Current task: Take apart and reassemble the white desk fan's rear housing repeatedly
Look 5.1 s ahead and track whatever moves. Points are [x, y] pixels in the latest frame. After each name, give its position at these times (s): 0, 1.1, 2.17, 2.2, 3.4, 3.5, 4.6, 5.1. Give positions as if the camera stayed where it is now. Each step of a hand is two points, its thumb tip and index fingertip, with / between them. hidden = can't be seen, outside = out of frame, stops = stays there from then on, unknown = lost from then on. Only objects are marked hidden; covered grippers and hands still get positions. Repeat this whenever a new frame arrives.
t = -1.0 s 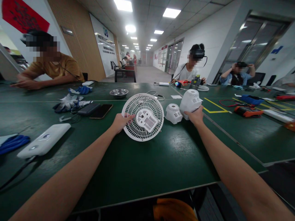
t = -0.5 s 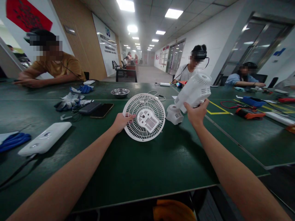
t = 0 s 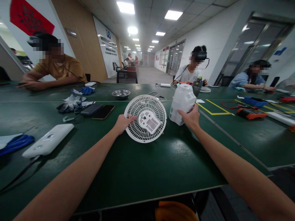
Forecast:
white round fan grille with motor: [145, 119] [145, 118] [145, 118] [145, 118] [146, 117] [146, 115] [146, 127] [146, 128]
large white plastic housing: [183, 104] [199, 105] [197, 109] stops
left hand: [138, 117]/[136, 116] [137, 117]/[136, 117] [137, 117]/[135, 117] [137, 117]/[135, 117] [136, 113]/[136, 116] [133, 110]/[135, 115] [136, 114]/[136, 118] [136, 114]/[136, 119]
right hand: [179, 110]/[191, 104] [201, 106]/[211, 100] [163, 117]/[170, 113] [163, 118]/[170, 114] [158, 116]/[154, 118] [160, 114]/[158, 115] [155, 128]/[160, 120] [165, 118]/[169, 108]

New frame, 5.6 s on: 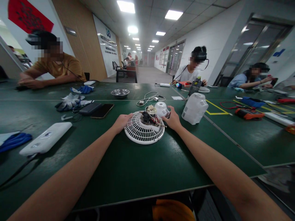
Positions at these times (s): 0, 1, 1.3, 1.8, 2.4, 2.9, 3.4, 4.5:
white round fan grille with motor: [144, 127] [145, 127] [144, 127] [145, 128] [144, 130] [145, 135] [145, 135] [148, 133]
small white vented motor cover: [161, 110] [163, 107] [160, 107] [153, 107] [146, 111] [149, 115] [148, 116] [150, 118]
left hand: [135, 114]/[134, 119] [136, 114]/[134, 119] [136, 114]/[134, 119] [133, 114]/[132, 115] [143, 119]/[143, 109] [148, 126]/[142, 120] [146, 127]/[145, 117] [147, 131]/[144, 106]
right hand: [163, 117]/[168, 107] [172, 106]/[167, 108] [165, 109]/[167, 106] [157, 116]/[164, 103] [152, 123]/[156, 105] [157, 124]/[157, 106] [152, 126]/[154, 105] [156, 129]/[155, 107]

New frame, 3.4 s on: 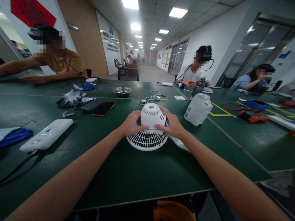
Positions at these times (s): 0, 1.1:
left hand: [149, 127]/[148, 116] [150, 131]/[147, 105]

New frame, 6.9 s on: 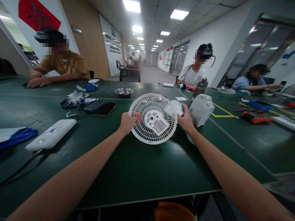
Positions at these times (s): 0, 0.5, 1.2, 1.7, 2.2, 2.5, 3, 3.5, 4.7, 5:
white round fan grille with motor: [153, 119] [147, 117] [147, 117] [147, 116] [147, 117] [147, 117] [148, 117] [147, 116] stops
small white vented motor cover: hidden [179, 115] [179, 115] hidden hidden hidden hidden [189, 98] [171, 112] [171, 112]
large white plastic housing: [201, 110] [201, 109] [204, 95] [192, 103] [199, 105] [203, 106] [205, 106] [204, 110] stops
left hand: [142, 114]/[141, 114] [138, 113]/[136, 113] [138, 113]/[137, 113] [137, 113]/[136, 113] [137, 113]/[136, 113] [137, 113]/[136, 113] [137, 113]/[136, 113] [137, 113]/[136, 114] [137, 113]/[133, 111] [137, 113]/[134, 111]

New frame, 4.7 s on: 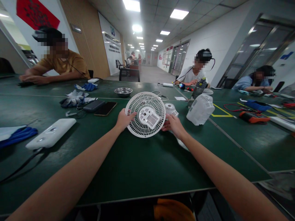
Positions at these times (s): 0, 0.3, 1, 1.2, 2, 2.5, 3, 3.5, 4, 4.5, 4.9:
white round fan grille with motor: [145, 115] [145, 115] [146, 124] [145, 127] stops
left hand: [136, 112]/[133, 110] [136, 112]/[134, 111] [131, 107]/[137, 115] [137, 112]/[137, 115] [137, 112]/[136, 118] stops
right hand: [166, 114]/[164, 117] [160, 115]/[153, 118] unknown

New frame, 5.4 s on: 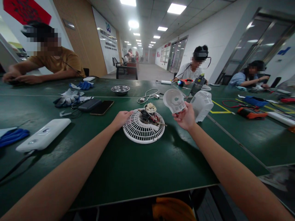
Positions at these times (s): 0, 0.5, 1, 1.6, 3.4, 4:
white round fan grille with motor: [144, 125] [142, 126] [143, 126] [144, 129] [144, 133] [147, 133]
small white vented motor cover: [175, 101] [180, 98] [175, 105] [148, 112] [150, 115] [150, 115]
left hand: [135, 111]/[133, 117] [135, 112]/[134, 116] [135, 111]/[133, 116] [135, 111]/[136, 109] [145, 125]/[145, 112] [148, 129]/[147, 101]
right hand: [184, 102]/[178, 105] [191, 97]/[181, 100] [181, 107]/[179, 105] [153, 122]/[155, 104] [154, 127]/[156, 103] [156, 128]/[155, 104]

